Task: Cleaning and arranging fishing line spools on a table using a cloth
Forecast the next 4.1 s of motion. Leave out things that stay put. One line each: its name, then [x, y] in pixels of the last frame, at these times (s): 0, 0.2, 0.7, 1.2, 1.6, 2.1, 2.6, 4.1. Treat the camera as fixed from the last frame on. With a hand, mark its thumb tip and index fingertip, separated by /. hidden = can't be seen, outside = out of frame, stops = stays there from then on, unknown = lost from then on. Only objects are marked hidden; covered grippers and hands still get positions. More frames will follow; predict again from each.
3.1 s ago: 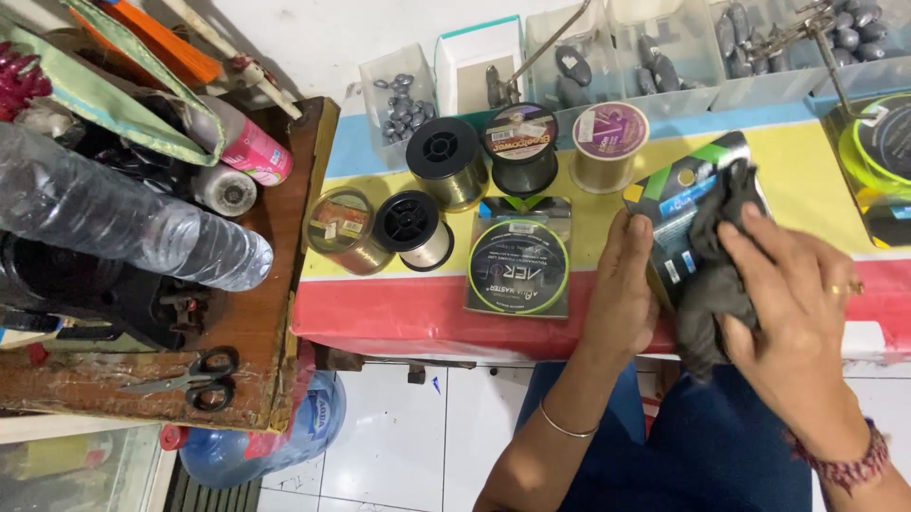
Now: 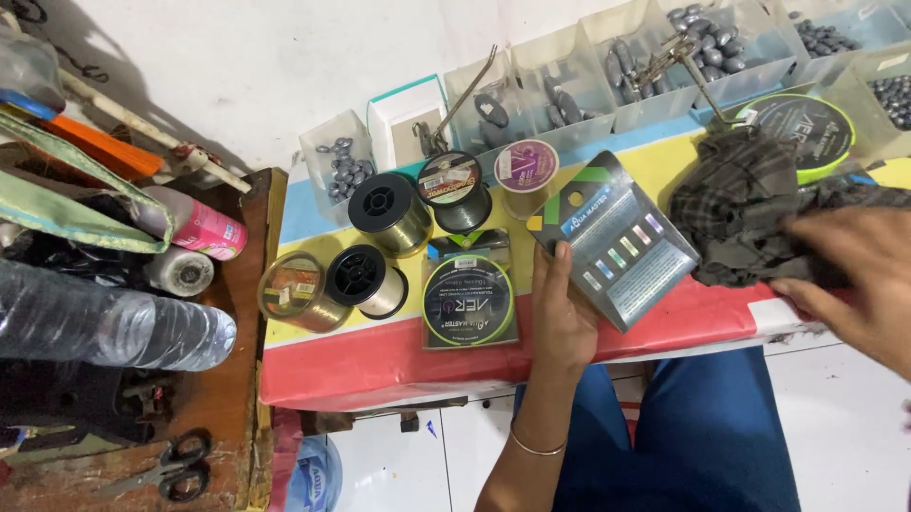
dark grey checked cloth: [762, 210] [771, 224] [636, 242] [646, 253] [613, 206] [618, 231] [630, 269] [648, 236]
large boxed neon-green line spool: [615, 242] [619, 241] [602, 225] [604, 219] [602, 254] [603, 225] [609, 220] [597, 232]
left hand: [562, 247]/[568, 223] [567, 243]/[571, 221] [560, 239]/[583, 225] [547, 236]/[581, 229] [566, 235]/[596, 223] [553, 242]/[577, 216] [596, 286]/[558, 239] [566, 244]/[573, 212]
right hand: [775, 287]/[785, 227] [788, 248]/[778, 234] [604, 290]/[607, 253] [628, 317]/[612, 278] [597, 228]/[579, 186] [598, 273]/[582, 232] [615, 324]/[593, 285] [627, 275]/[613, 230]

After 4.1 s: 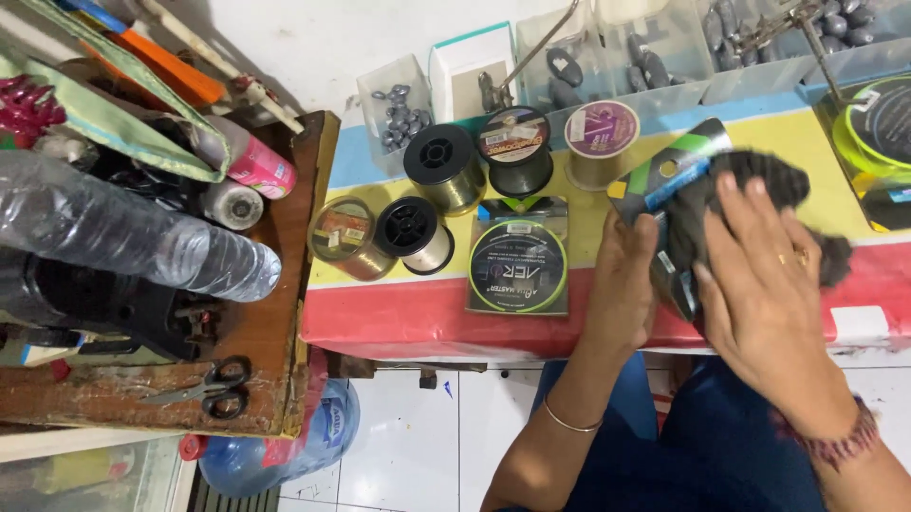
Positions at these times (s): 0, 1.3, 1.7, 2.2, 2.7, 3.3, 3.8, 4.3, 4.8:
dark grey checked cloth: [743, 220] [802, 250] [791, 249] [798, 248] [820, 334] [702, 269] [715, 247] [736, 248] [736, 257]
large boxed neon-green line spool: [680, 210] [702, 230] [680, 231] [693, 242] [713, 243] [662, 224] [667, 216] [668, 228] [681, 244]
left hand: [646, 219]/[653, 186] [657, 226]/[670, 212] [630, 212]/[643, 200] [673, 219]/[661, 193] [637, 203]/[675, 186] [618, 214]/[658, 199] [621, 224]/[652, 220] [619, 221]/[663, 217] [635, 237]/[676, 226]
right hand: [707, 262]/[702, 210] [764, 277]/[764, 226] [812, 253]/[778, 207] [819, 254]/[797, 211] [856, 354]/[823, 298] [720, 281]/[713, 234] [681, 301]/[666, 254] [699, 315]/[684, 272] [728, 307]/[737, 248]

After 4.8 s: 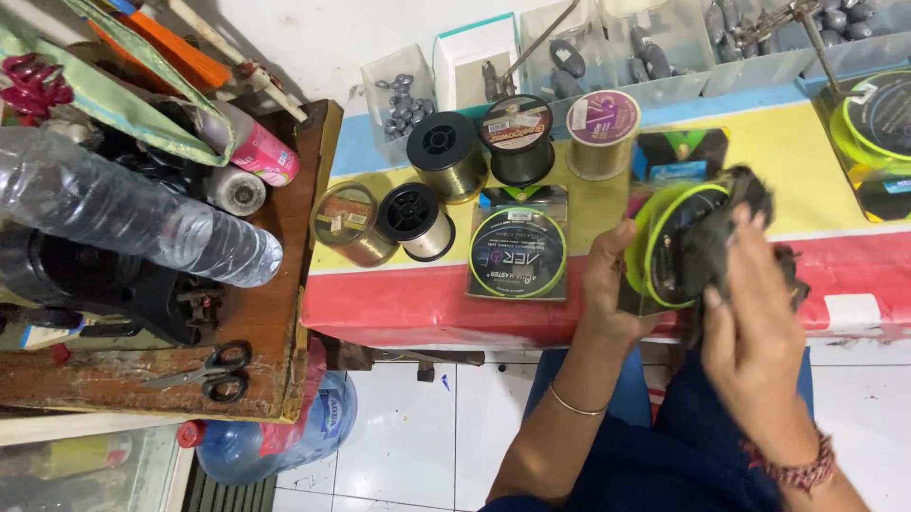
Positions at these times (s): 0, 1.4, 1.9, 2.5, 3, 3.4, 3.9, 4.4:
dark grey checked cloth: [729, 242] [822, 227] [810, 230] [841, 251] [854, 260] [769, 268] [711, 238] [702, 230]
large boxed neon-green line spool: [676, 230] [721, 258] [717, 263] [719, 259] [702, 251] [678, 232] stops
left hand: [631, 224]/[671, 212] [683, 253]/[711, 213] [679, 249]/[727, 226] [672, 248]/[715, 229] [626, 235]/[663, 222] [607, 220]/[653, 204] [632, 227]/[666, 233] [634, 228]/[681, 232]
right hand: [720, 291]/[730, 232] [854, 178]/[839, 164] [815, 206]/[797, 182] [846, 215]/[834, 193] [905, 243]/[896, 191] [734, 312]/[729, 289] [716, 242]/[722, 221] [706, 235]/[711, 217]

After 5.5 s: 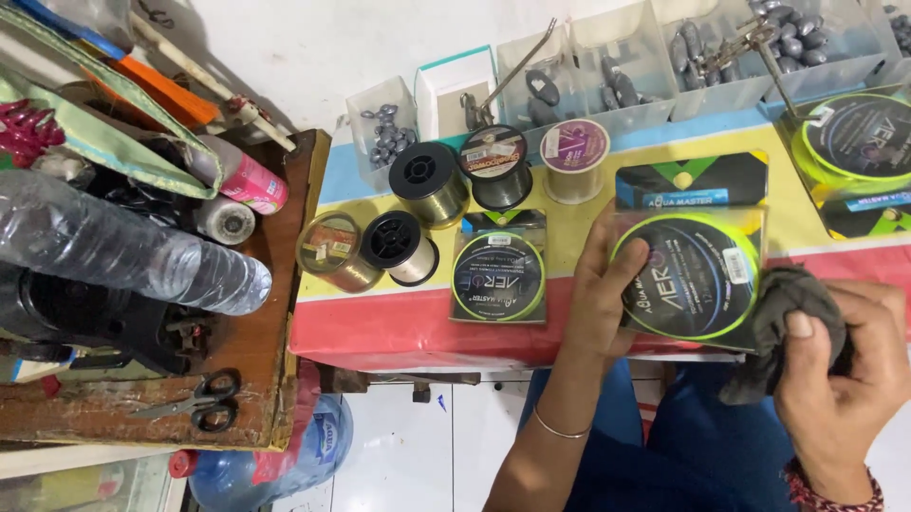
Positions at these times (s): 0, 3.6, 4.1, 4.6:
dark grey checked cloth: [786, 324] outside outside [847, 260]
large boxed neon-green line spool: [689, 259] [865, 147] stops
small boxed green-rimmed line spool: [498, 273] [498, 273] [498, 273] [605, 296]
left hand: [646, 245]/[627, 195] outside [587, 304]/[476, 235] [614, 372]/[604, 301]

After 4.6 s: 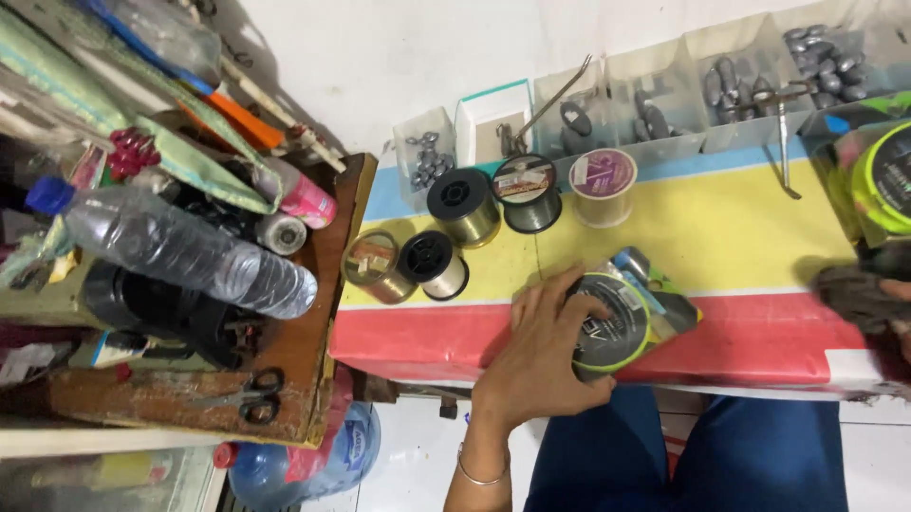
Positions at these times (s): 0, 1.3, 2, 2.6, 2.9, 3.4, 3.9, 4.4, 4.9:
dark grey checked cloth: [868, 292] [726, 240] [714, 228] [716, 205] [745, 232] [785, 324] [699, 300] [678, 297] [681, 298]
small boxed green-rimmed line spool: [619, 317] [638, 293] [640, 295] [642, 288] [645, 286] [643, 274] [630, 279] [623, 274] [628, 271]
left hand: [610, 386]/[604, 317] [653, 339]/[629, 272] [656, 336]/[627, 265] [670, 348]/[621, 243] [671, 342]/[618, 235] [661, 331]/[612, 224] [658, 338]/[581, 235] [658, 322]/[559, 229] [658, 335]/[562, 230]
right hand: [874, 301]/[873, 259] [732, 317]/[698, 264] [718, 304]/[691, 250] [675, 239]/[644, 202] [715, 289]/[687, 236] [814, 325]/[809, 289] [634, 278]/[618, 238] [621, 248]/[595, 216] [652, 244]/[617, 209]

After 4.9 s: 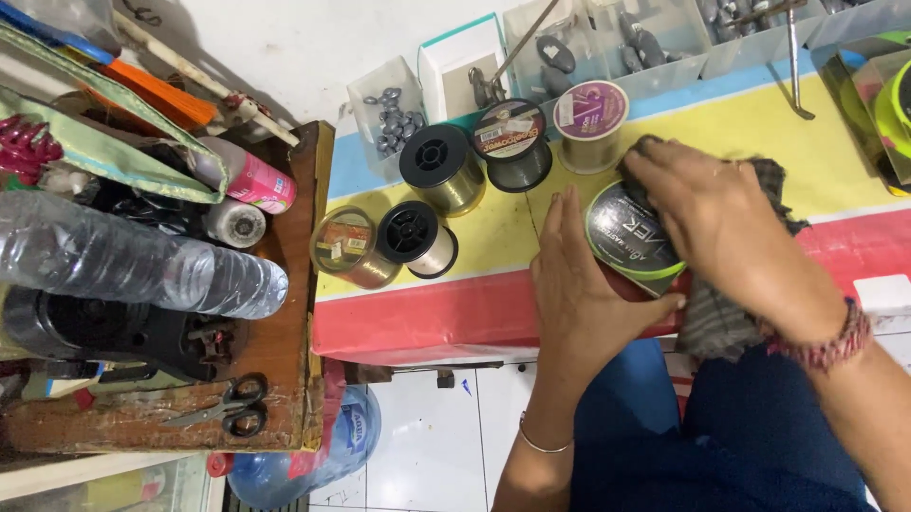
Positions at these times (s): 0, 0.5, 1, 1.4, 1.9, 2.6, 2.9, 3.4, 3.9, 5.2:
dark grey checked cloth: [723, 263] [768, 301] [786, 276] [758, 297] [759, 285] [797, 339] [794, 284] [773, 316] [785, 324] [785, 279]
small boxed green-rimmed line spool: [636, 230] [654, 233] [700, 244] [673, 226] [678, 233] [686, 259] [703, 267] [691, 244] [688, 242] [704, 249]
left hand: [682, 300]/[569, 195] [696, 315]/[618, 210] [736, 310]/[689, 193] [732, 288]/[665, 185] [733, 301]/[663, 190] [711, 290]/[635, 233] [750, 325]/[705, 200] [743, 273]/[683, 181] [707, 238]/[667, 181] [719, 243]/[678, 175]
right hand: [667, 199]/[626, 163] [761, 250]/[737, 203] [766, 184]/[757, 153] [761, 277]/[753, 232] [723, 189]/[713, 152] [789, 326]/[778, 270] [783, 216]/[783, 179] [770, 274]/[776, 232] [776, 305]/[774, 263] [789, 196]/[791, 171]

